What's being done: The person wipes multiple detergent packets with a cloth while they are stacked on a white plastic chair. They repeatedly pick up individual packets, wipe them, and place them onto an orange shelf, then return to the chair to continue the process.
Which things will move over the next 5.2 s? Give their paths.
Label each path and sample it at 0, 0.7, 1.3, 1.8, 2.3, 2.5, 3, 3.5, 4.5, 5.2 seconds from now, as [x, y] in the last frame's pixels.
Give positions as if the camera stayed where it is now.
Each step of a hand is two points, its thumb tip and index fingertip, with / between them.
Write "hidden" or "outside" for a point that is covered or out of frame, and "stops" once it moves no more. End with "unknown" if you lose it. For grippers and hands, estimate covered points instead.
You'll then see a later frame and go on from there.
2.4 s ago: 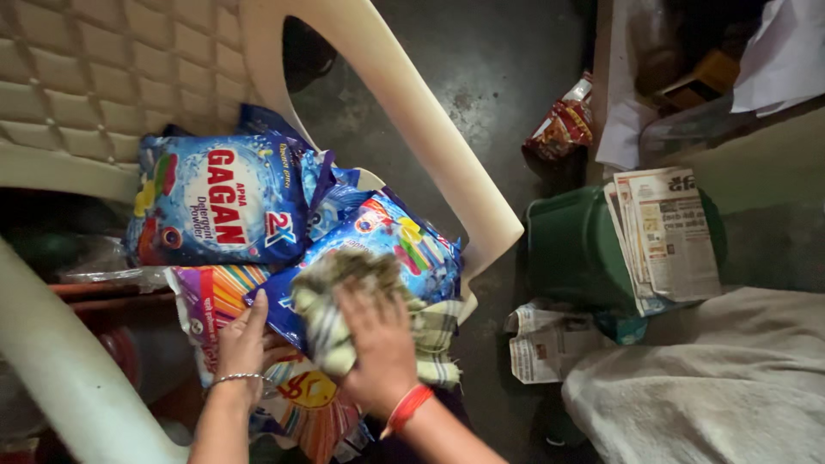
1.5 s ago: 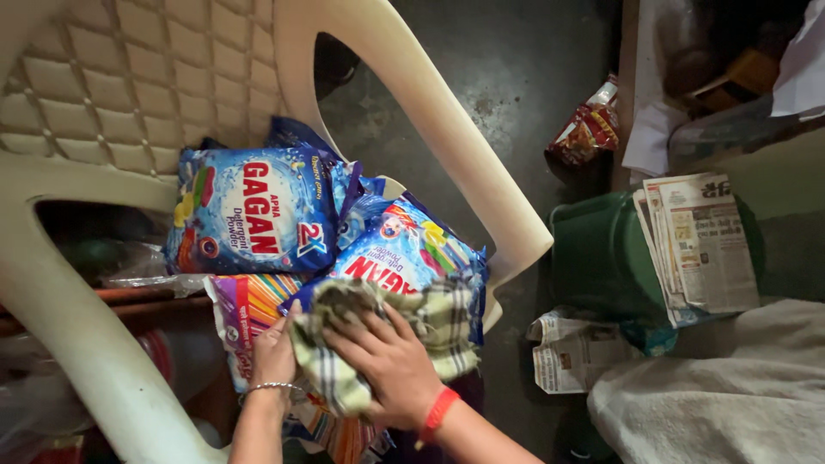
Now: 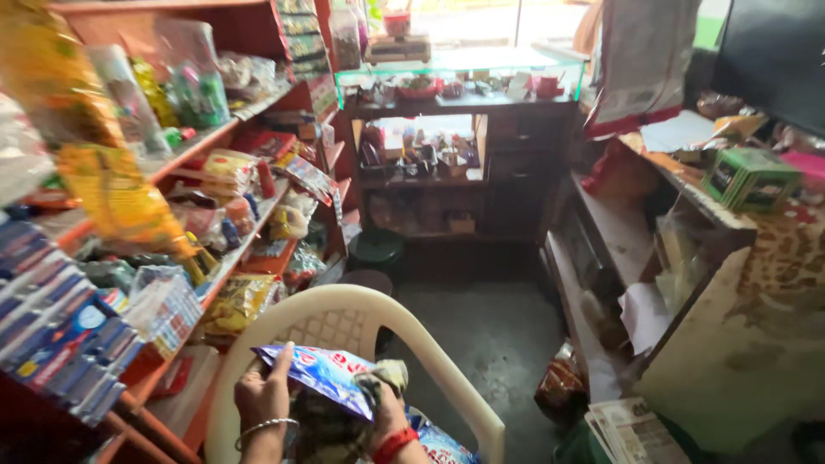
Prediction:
green checked cloth: [355, 406] [310, 366] outside hidden hidden hidden outside hidden hidden hidden
blue Gagan detergent packet: [320, 374] [231, 424] outside hidden hidden hidden hidden hidden hidden hidden
left hand: [286, 350]/[290, 353] [124, 405]/[204, 391] outside unknown
right hand: [367, 377]/[373, 370] [297, 368]/[290, 349] outside unknown

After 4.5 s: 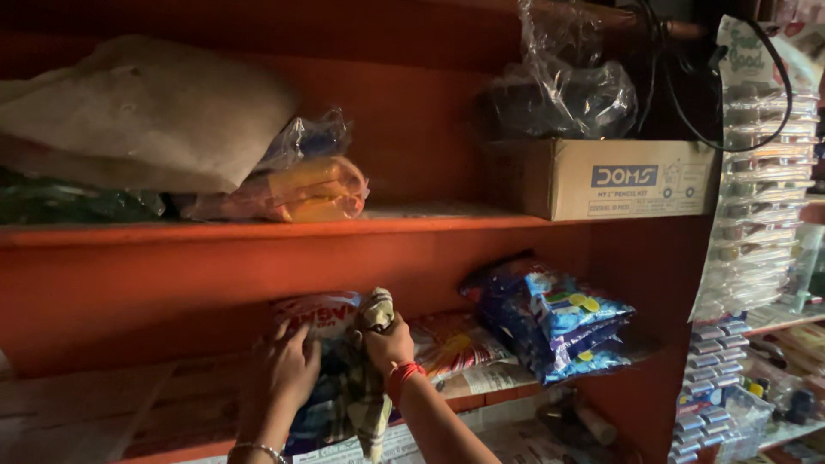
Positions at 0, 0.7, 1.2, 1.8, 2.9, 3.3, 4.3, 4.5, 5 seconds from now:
green checked cloth: [370, 354] [384, 389] [525, 395] outside outside outside outside outside outside
blue Gagan detergent packet: [320, 335] [328, 339] [336, 356] hidden hidden hidden hidden hidden hidden
left hand: [315, 344]/[308, 326] [320, 343]/[309, 330] [498, 399]/[495, 364] outside outside outside outside outside outside
right hand: [363, 327]/[377, 318] [397, 419]/[393, 375] [535, 432]/[535, 369] outside outside outside outside outside outside

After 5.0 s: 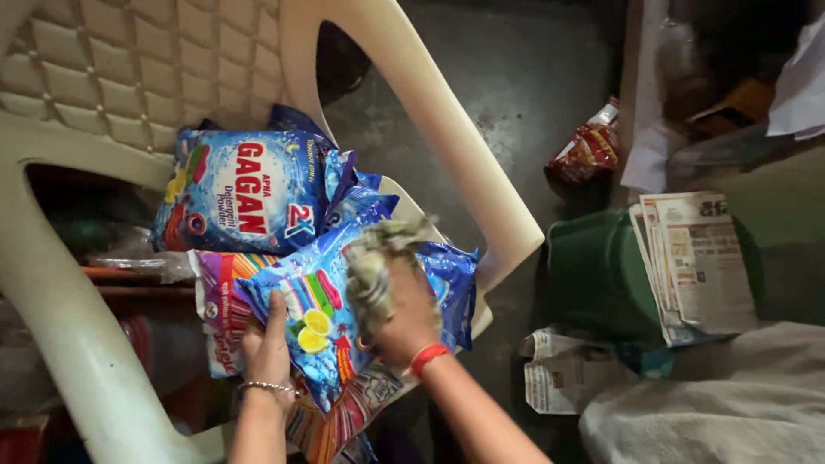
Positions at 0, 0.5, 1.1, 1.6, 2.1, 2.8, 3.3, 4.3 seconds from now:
green checked cloth: [380, 264] [341, 329] [411, 265] [330, 295] [386, 286] [336, 277] [360, 319] [333, 317]
blue Gagan detergent packet: [333, 299] [343, 284] [330, 292] [352, 276] [328, 294] [335, 306] [323, 289] [335, 282]
left hand: [275, 294]/[282, 288] [278, 293]/[292, 299] [276, 291]/[283, 285] [260, 304]/[290, 286] [281, 293]/[281, 286] stops
right hand: [356, 300]/[382, 249] [305, 392]/[318, 320] [389, 273]/[412, 239] [290, 359]/[289, 285] [364, 304]/[377, 264] [323, 301]/[321, 257] [329, 354]/[358, 294] [304, 362]/[322, 298]

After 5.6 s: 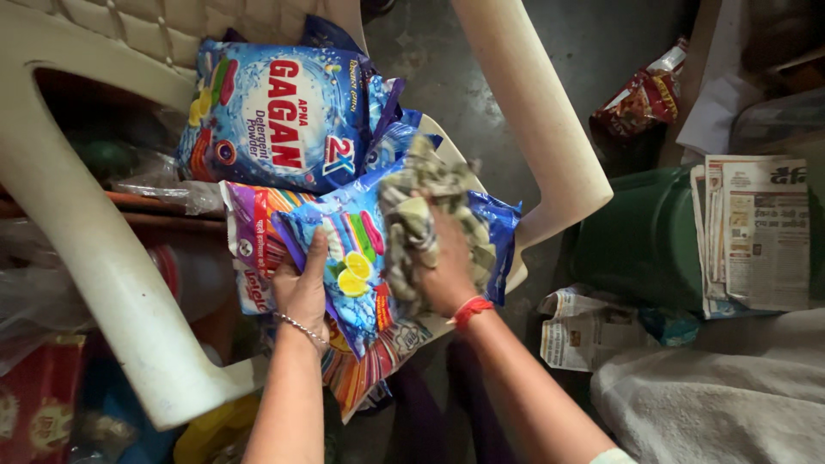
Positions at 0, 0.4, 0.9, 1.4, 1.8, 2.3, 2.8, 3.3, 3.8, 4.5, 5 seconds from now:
green checked cloth: [428, 222] [399, 262] [444, 219] [373, 268] [460, 229] [374, 252] [461, 255] [380, 248] [420, 245] [448, 208] [374, 254]
blue Gagan detergent packet: [361, 251] [368, 228] [363, 243] [387, 228] [366, 243] [390, 219] [369, 247] [388, 222] [360, 239] [363, 248] [396, 222]
left hand: [321, 237]/[320, 230] [321, 240]/[320, 235] [322, 236]/[320, 229] [304, 239]/[322, 230] [320, 236]/[322, 230] [303, 248]/[319, 230] [322, 237]/[319, 229] [304, 255]/[312, 238] [317, 244]/[315, 237] [319, 230]/[321, 230] [310, 237]/[318, 228]
right hand: [405, 237]/[414, 189] [357, 314]/[379, 248] [426, 248]/[437, 197] [341, 355]/[347, 271] [432, 246]/[449, 199] [343, 324]/[344, 245] [430, 276]/[448, 224] [361, 334]/[356, 251] [384, 279]/[402, 223] [416, 221]/[439, 178] [345, 332]/[350, 248]

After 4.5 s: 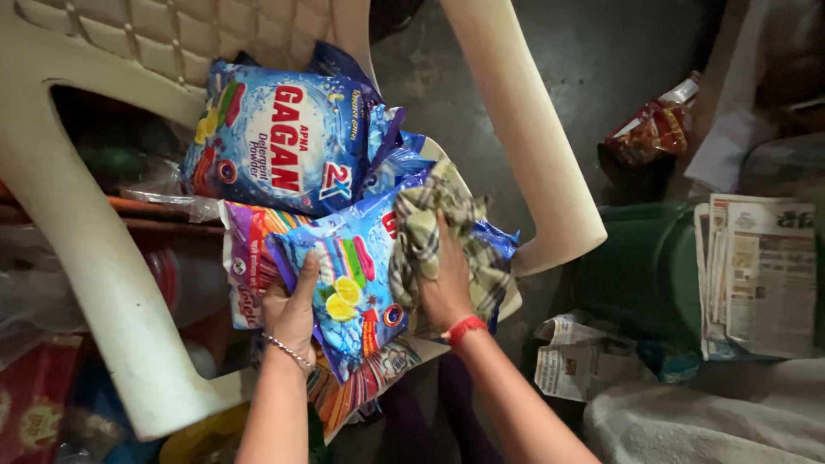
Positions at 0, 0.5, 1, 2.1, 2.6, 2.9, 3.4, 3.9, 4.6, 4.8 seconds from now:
green checked cloth: [442, 238] [363, 283] [448, 252] [446, 233] [462, 277] [466, 313] [371, 342] outside hidden hidden
blue Gagan detergent packet: [355, 273] [391, 247] [357, 269] [354, 271] [369, 271] [383, 271] [280, 294] hidden hidden hidden
left hand: [312, 255]/[315, 252] [304, 259]/[314, 248] [314, 255]/[317, 252] [313, 259]/[313, 253] [311, 258]/[314, 255] [321, 261]/[322, 258] [184, 327]/[214, 300] unknown
right hand: [409, 250]/[436, 208] [329, 360]/[339, 277] [417, 281]/[446, 232] [431, 251]/[452, 211] [439, 303]/[459, 270] [452, 321]/[461, 297] [332, 316]/[322, 291] outside unknown

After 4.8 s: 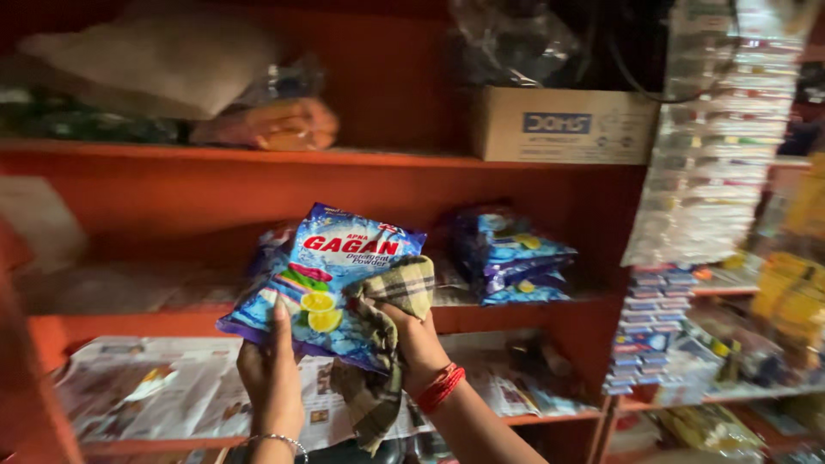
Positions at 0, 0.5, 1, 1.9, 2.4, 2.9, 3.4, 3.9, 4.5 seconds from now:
green checked cloth: [387, 329] [337, 329] [346, 245] [330, 234] [317, 242] [403, 283] [636, 434] outside outside
blue Gagan detergent packet: [329, 284] [275, 298] [295, 223] [297, 226] [304, 221] [292, 236] hidden hidden hidden
left hand: [278, 309]/[285, 300] [231, 315]/[223, 301] [272, 222]/[261, 225] [297, 223]/[288, 210] [295, 231]/[288, 221] [389, 268]/[389, 245] [617, 437]/[618, 396] outside outside
right hand: [370, 303]/[368, 291] [324, 306]/[318, 299] [346, 218]/[342, 215] [335, 224]/[340, 220] [337, 240]/[333, 228] [420, 273]/[418, 257] [654, 442]/[654, 418] outside outside

